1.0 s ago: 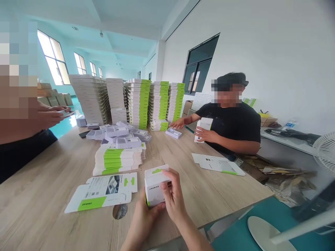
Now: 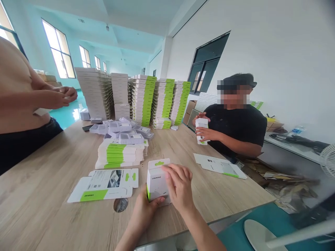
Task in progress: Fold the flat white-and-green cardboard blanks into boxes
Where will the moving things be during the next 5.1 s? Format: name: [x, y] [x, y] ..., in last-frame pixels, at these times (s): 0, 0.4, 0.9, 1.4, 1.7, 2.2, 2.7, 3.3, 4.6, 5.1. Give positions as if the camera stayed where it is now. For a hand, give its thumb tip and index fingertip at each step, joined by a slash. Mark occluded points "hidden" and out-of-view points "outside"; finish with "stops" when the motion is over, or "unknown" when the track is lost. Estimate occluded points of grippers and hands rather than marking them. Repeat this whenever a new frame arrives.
white-and-green cardboard box: [159, 181] [157, 185] [172, 168] [170, 165] stops
white-and-green cardboard box blank: [105, 185] [105, 185] [105, 185] [112, 183] [109, 184] [113, 164] [143, 175] [140, 185] [143, 182] [144, 180]
left hand: [163, 194]/[159, 185] [150, 184]/[151, 186] [136, 190]/[136, 186] [110, 191]/[110, 182] [105, 195]/[110, 186] [95, 184]/[100, 175] [132, 168]/[147, 175] [132, 171]/[151, 177] [137, 168]/[133, 166] [139, 179]/[127, 162]
right hand: [167, 174]/[161, 168] [161, 188]/[161, 180] [176, 167]/[176, 168] [180, 166]/[181, 163] [140, 179]/[132, 179] [150, 161]/[149, 156] [153, 161]/[155, 153] [143, 165]/[145, 162] [143, 167]/[141, 171] [150, 172]/[149, 158]

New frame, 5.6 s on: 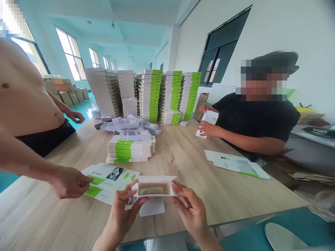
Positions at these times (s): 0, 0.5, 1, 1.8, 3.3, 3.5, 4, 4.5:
white-and-green cardboard box blank: [154, 193] [154, 187] [158, 187] [157, 193] [158, 187] [159, 187] [157, 186] [156, 187]
left hand: [141, 198]/[134, 194] [143, 191]/[139, 181] [150, 188]/[153, 173] [147, 190]/[149, 178] [153, 162]/[154, 170] [154, 162]/[155, 171] [153, 161]/[154, 169] [156, 162]/[158, 165]
right hand: [174, 198]/[171, 186] [154, 158]/[148, 165] [153, 175]/[145, 163] [155, 171]/[159, 178] [164, 162]/[164, 166] [168, 160]/[167, 163] [156, 166]/[166, 170] [161, 166]/[165, 172]

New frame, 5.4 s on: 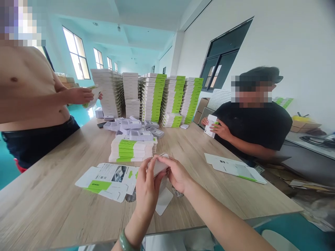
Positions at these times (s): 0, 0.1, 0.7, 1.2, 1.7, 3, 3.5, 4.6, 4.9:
white-and-green cardboard box blank: [161, 181] [162, 181] [160, 181] [158, 177] [160, 181] [161, 182] [160, 181] [177, 170] [166, 190]
left hand: [159, 171]/[156, 159] [160, 170]/[157, 157] [163, 174]/[158, 165] [157, 172]/[145, 165] [151, 172]/[150, 172] [149, 170]/[154, 175] [147, 168]/[154, 173] [124, 181]/[122, 176] [148, 181]/[147, 167]
right hand: [158, 156]/[158, 158] [160, 155]/[158, 157] [161, 161]/[168, 159] [164, 161]/[163, 159] [164, 166]/[165, 169] [167, 168]/[162, 168] [168, 164]/[163, 169] [179, 159]/[177, 165] [173, 179]/[167, 171]

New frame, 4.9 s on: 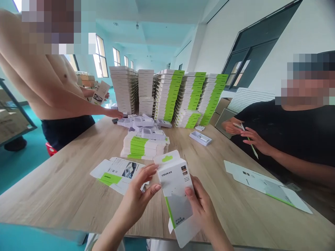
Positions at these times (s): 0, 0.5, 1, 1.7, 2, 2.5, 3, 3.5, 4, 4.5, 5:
white-and-green cardboard box blank: [177, 195] [179, 193] [197, 165] stops
white-and-green cardboard box blank: [119, 174] [119, 174] [122, 173] [144, 141] [160, 162] [159, 177] [160, 184] [166, 188] [159, 179] [163, 183] [160, 168]
left hand: [159, 183]/[159, 168] [145, 182]/[144, 163] [125, 179]/[126, 171] [135, 150]/[132, 155] [150, 154]/[161, 160] [155, 165]/[171, 174] [158, 170]/[171, 190] [156, 166]/[171, 178] [156, 164]/[173, 175] [160, 173]/[174, 183] [159, 160]/[158, 161]
right hand: [186, 185]/[180, 175] [187, 180]/[181, 175] [171, 162]/[169, 156] [175, 156]/[181, 142] [175, 155]/[175, 143] [164, 158]/[167, 150] [161, 162]/[163, 155] [168, 157]/[173, 166] [174, 151]/[177, 160] [175, 150]/[178, 159] [168, 156]/[166, 169]

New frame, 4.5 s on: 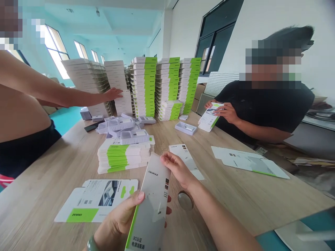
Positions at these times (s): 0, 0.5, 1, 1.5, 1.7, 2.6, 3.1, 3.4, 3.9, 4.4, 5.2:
white-and-green cardboard box blank: [150, 205] [145, 182] [145, 177] [158, 213] [159, 219] [159, 237] outside outside outside [160, 245] [168, 250]
left hand: [144, 193]/[164, 196] [143, 171]/[143, 169] [142, 172]/[135, 163] [143, 211]/[137, 183] [142, 214]/[137, 193] [139, 231]/[151, 219] [139, 236]/[153, 228] [138, 231]/[153, 224] [139, 230]/[149, 220] [143, 225]/[141, 208] [151, 226]/[163, 210]
right hand: [160, 155]/[165, 163] [153, 164]/[154, 179] [152, 165]/[157, 175] [171, 205]/[170, 182] [175, 216]/[178, 194] [156, 176]/[147, 185] [148, 238]/[140, 209] outside/[146, 239] [155, 206]/[170, 215] [157, 197]/[163, 208] [166, 205]/[161, 209]

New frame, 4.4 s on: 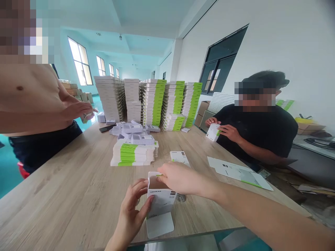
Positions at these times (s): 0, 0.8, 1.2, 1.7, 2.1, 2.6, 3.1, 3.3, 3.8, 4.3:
white-and-green cardboard box blank: [161, 202] [165, 207] [166, 204] [166, 203] [166, 200] [165, 193] [163, 192] stops
left hand: [148, 197]/[149, 183] [153, 198]/[163, 187] [149, 204]/[168, 182] [149, 205]/[164, 179] [159, 196]/[163, 186] [156, 172]/[162, 177] [156, 170]/[152, 188] [156, 172]/[150, 184] [151, 175]/[153, 178] [160, 178]/[159, 175]
right hand: [159, 178]/[163, 186] [165, 185]/[161, 188] [175, 181]/[180, 183] [175, 180]/[172, 182] [181, 178]/[171, 182] [173, 173]/[168, 182] [171, 173]/[165, 175] [169, 174]/[167, 174] [167, 175]/[167, 174] [167, 176]/[168, 169]

